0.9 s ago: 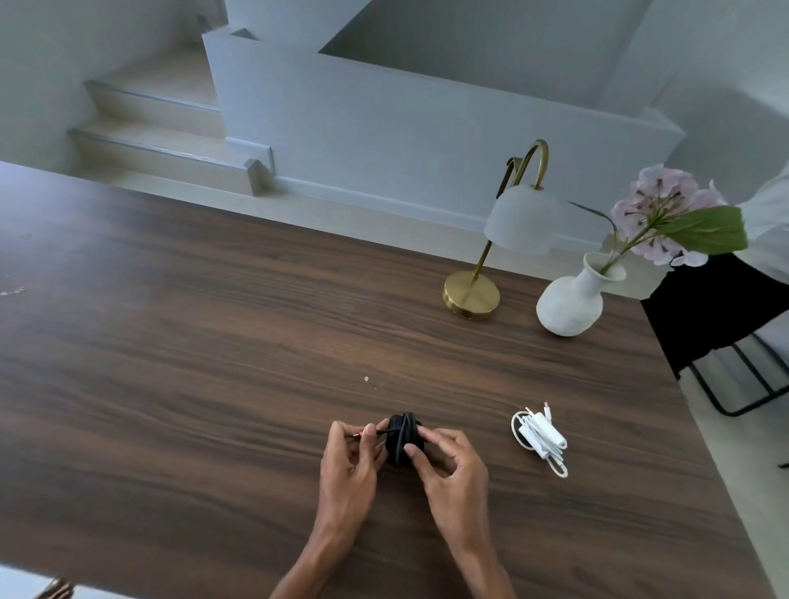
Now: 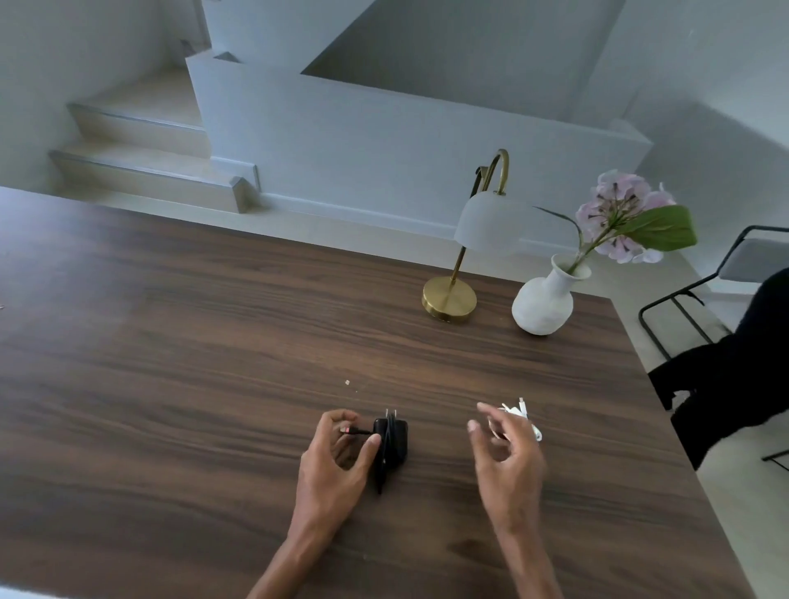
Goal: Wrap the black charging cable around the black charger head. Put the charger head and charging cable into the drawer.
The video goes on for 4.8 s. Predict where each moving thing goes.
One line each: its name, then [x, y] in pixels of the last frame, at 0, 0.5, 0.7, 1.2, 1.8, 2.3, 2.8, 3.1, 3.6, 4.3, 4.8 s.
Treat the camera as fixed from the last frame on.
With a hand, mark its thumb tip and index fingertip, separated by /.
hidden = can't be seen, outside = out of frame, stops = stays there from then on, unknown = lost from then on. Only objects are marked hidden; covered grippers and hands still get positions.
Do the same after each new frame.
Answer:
black charger with wrapped cable: [390, 443] [380, 422] [354, 445] [223, 503] [127, 486] stops
white charger with wrapped cable: [519, 419] [506, 429] [477, 445] [320, 487] [251, 472] stops
dark-fronted drawer with white interior: hidden hidden hidden hidden hidden [109, 591] [109, 591] [109, 591] [169, 557] outside outside
left hand: [375, 442]/[361, 421] [399, 446]/[397, 416] [364, 497]/[370, 468] [218, 528]/[220, 466] [94, 556]/[77, 469] outside/[9, 598] outside [135, 597]/[140, 557] [168, 538]/[174, 541] outside outside
right hand: [470, 427]/[476, 408] [486, 436]/[497, 406] [463, 457]/[471, 419] [306, 503]/[328, 454] [204, 522]/[258, 461] outside/[198, 598] outside outside/[219, 580] [215, 578]/[237, 550] outside outside

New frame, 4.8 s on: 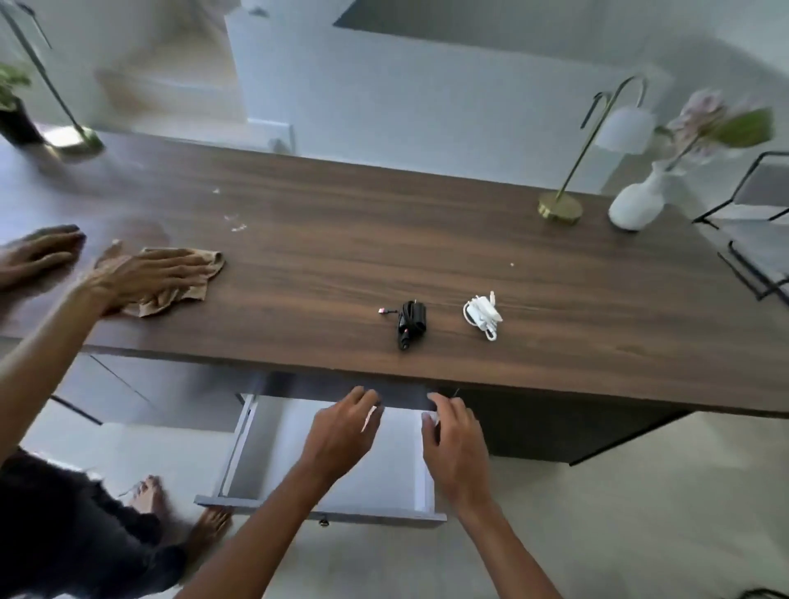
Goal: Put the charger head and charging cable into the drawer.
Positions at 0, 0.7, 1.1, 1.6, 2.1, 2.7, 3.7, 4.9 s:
black charger with wrapped cable: [412, 321] [424, 303] [407, 320] [353, 420] [337, 462] [344, 462] [353, 471] [345, 476]
white charger with wrapped cable: [483, 315] [476, 309] [465, 321] [417, 421] [405, 471] [387, 467] stops
dark-fronted drawer with white interior: [339, 475] [339, 475] [339, 475] [339, 475] [339, 475] [339, 475] [339, 475] [329, 462]
left hand: [378, 411]/[375, 409] [435, 305]/[417, 295] [419, 324]/[406, 314] [369, 429]/[358, 399] [347, 465]/[340, 444] [351, 467]/[345, 452] [360, 479]/[352, 465] [292, 493]/[273, 505]
right hand: [426, 414]/[430, 398] [466, 315]/[477, 292] [458, 330]/[464, 304] [404, 428]/[414, 394] [397, 478]/[401, 453] [383, 475]/[388, 461] [388, 483]/[396, 461] [401, 504]/[411, 515]

